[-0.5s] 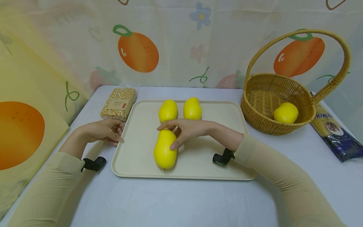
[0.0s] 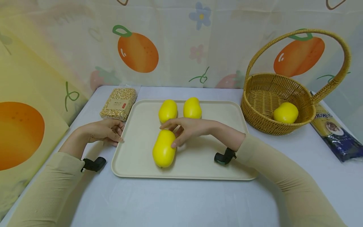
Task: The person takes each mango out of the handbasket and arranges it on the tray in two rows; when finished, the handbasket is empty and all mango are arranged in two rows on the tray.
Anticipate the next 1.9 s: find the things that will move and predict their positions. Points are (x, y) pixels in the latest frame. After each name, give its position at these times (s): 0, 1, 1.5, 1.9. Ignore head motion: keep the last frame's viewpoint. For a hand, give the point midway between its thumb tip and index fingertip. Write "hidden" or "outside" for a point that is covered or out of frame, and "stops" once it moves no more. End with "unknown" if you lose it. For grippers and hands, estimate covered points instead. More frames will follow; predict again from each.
right hand: (164, 137) (181, 119) (205, 100) (236, 79)

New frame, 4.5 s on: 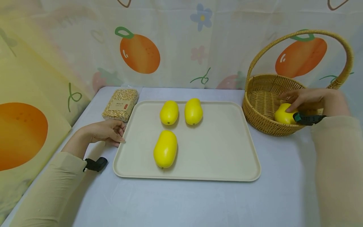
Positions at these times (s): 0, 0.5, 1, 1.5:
yellow mango: (286, 114) (284, 114) (285, 113) (283, 88)
right hand: (277, 104) (274, 106) (273, 106) (276, 80)

